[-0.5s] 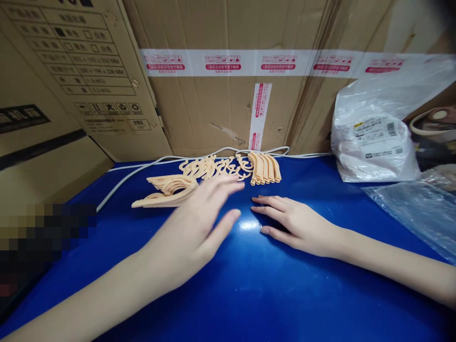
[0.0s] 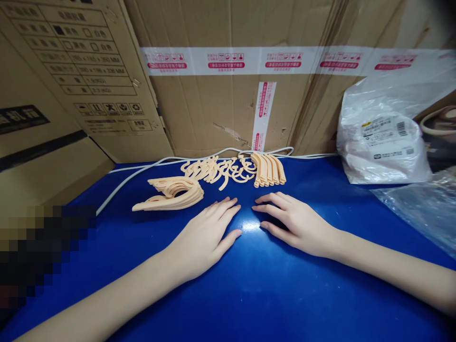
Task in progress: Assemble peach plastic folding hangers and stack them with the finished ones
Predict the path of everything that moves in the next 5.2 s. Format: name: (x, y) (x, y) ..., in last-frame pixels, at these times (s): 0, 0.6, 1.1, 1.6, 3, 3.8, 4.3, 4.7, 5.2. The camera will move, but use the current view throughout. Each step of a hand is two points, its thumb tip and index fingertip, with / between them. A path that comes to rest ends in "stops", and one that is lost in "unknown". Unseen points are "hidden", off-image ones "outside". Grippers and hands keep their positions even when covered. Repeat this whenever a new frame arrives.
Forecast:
left hand: (242, 231)/(241, 207) (239, 229)/(242, 204) (169, 209)/(173, 171) (171, 195)/(179, 179) (160, 203)/(173, 180) (161, 206)/(175, 181) (162, 206)/(174, 180) (167, 206)/(175, 179) (158, 200)/(176, 177)
right hand: (263, 223)/(253, 211) (272, 201)/(264, 196) (266, 214)/(259, 213) stops

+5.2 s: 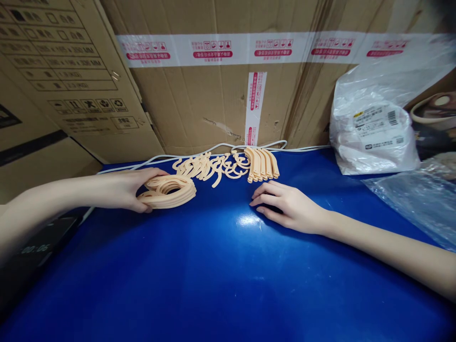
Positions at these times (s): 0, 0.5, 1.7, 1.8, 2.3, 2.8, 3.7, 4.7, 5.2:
long peach hanger arm: hidden hidden hidden hidden (274, 165) (280, 182) (245, 226) (246, 230) (245, 230)
long peach hanger arm: hidden hidden hidden hidden (270, 164) (278, 179) (244, 220) (243, 223) (242, 224)
left hand: (148, 201)/(166, 176) (173, 206)/(171, 155) (230, 224)/(227, 199) (229, 224)/(227, 199) (229, 224)/(227, 200) (228, 219)/(217, 181) (227, 230)/(225, 227) (226, 232)/(221, 230) (227, 232)/(221, 231)
right hand: (259, 210)/(252, 210) (259, 209)/(251, 207) (265, 160)/(270, 155) (266, 160)/(270, 155) (268, 161)/(271, 155) (269, 174)/(259, 164) (255, 230)/(256, 221) (248, 188)/(248, 185) (244, 161)/(243, 163)

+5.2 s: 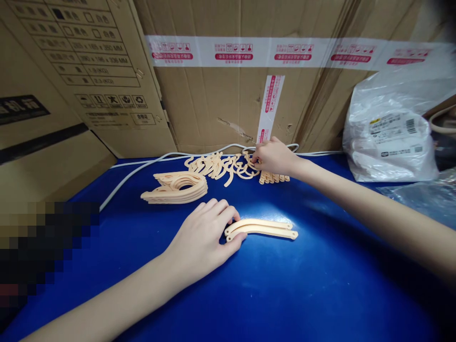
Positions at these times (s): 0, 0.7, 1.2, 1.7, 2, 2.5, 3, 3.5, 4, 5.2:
long peach hanger arm: (261, 230) (262, 232) (262, 234) (261, 234) (260, 235) stops
peach hanger hook: hidden (257, 157) (249, 149) (273, 197) (273, 199) (275, 205) (271, 209) stops
small wavy peach hanger piece: hidden hidden hidden (232, 179) (232, 179) (232, 179) (232, 179) (232, 179) (232, 179) (237, 197)
left hand: (243, 231)/(237, 230) (246, 238)/(239, 233) (250, 241)/(243, 234) (246, 239)/(245, 235) (245, 241)/(248, 235) (243, 244)/(247, 235) (246, 241)/(249, 233) (248, 242)/(250, 236) (249, 243)/(250, 233) (231, 211)/(232, 207)
right hand: (257, 162)/(255, 164) (259, 158)/(258, 161) (253, 158)/(251, 160) (277, 212)/(278, 214) (281, 214)/(280, 218) (282, 220)/(283, 224) (281, 222)/(280, 227) (281, 223)/(281, 228) (280, 209)/(275, 210) (281, 205)/(275, 209)

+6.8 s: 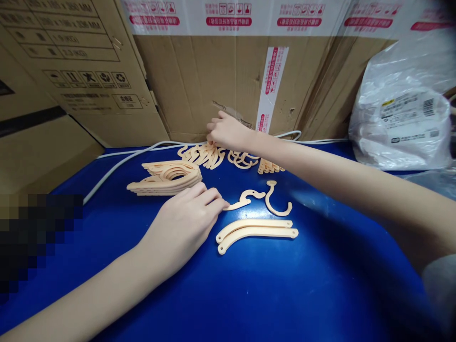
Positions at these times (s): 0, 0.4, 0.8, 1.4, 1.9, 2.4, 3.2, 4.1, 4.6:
small wavy peach hanger piece: hidden (216, 152) (215, 150) (243, 178) (245, 199) (243, 198) (242, 195) stops
left hand: (220, 206)/(226, 208) (221, 208)/(225, 210) (220, 208)/(224, 211) (215, 194)/(220, 179) (230, 212)/(229, 213) (229, 212)/(224, 214) (229, 215)/(230, 209) (231, 214)/(232, 208) (241, 244)/(236, 242)
right hand: (211, 138)/(215, 144) (215, 144)/(217, 145) (215, 139)/(218, 144) (266, 179)/(267, 178) (263, 202)/(263, 200) (263, 201)/(259, 200) (264, 201)/(255, 203) (268, 196)/(256, 195) (278, 187)/(265, 189)

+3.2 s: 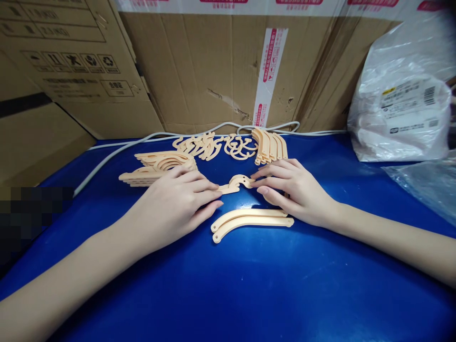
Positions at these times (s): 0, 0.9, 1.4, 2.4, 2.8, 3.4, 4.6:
long peach hanger arm: (252, 221) (252, 221) (254, 220) (261, 229) (264, 232) (248, 212) (214, 214)
peach hanger hook: (266, 192) (266, 192) (267, 191) (284, 166) (280, 163) (273, 161) (272, 168)
left hand: (222, 203)/(224, 197) (224, 201)/(226, 196) (233, 231)/(229, 229) (234, 227)/(227, 231) (236, 223)/(234, 226) (236, 193)/(234, 192) (236, 220)/(218, 220)
right hand: (259, 189)/(250, 191) (263, 183)/(251, 183) (274, 175)/(260, 178) (266, 180)/(265, 177) (263, 183)/(263, 181) (264, 171)/(261, 179) (262, 182)/(266, 183)

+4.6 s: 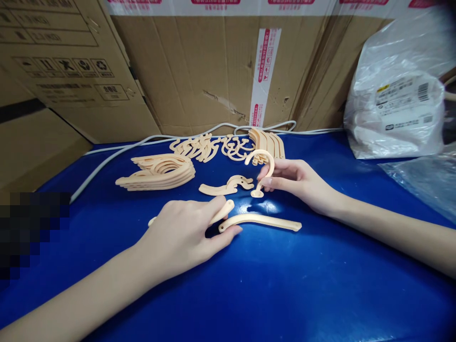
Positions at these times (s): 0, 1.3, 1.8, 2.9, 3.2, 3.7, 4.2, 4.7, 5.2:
long peach hanger arm: (212, 217) (226, 203) (226, 202) (234, 207) stops
peach hanger hook: (268, 169) (265, 170) (266, 168) (262, 175) (262, 177) (262, 178) (264, 178) stops
left hand: (233, 222)/(216, 223) (229, 211)/(241, 199) (230, 205)/(240, 192) (233, 216)/(245, 204) (232, 214)/(248, 204) (229, 213)/(245, 205) (233, 212)/(250, 205) (232, 212)/(249, 205) (231, 211)/(247, 204)
right hand: (258, 184)/(263, 184) (260, 182)/(257, 165) (262, 177)/(255, 160) (261, 186)/(253, 167) (260, 189)/(252, 170) (259, 189)/(251, 170) (260, 190)/(247, 168) (260, 189)/(248, 168) (260, 186)/(246, 164)

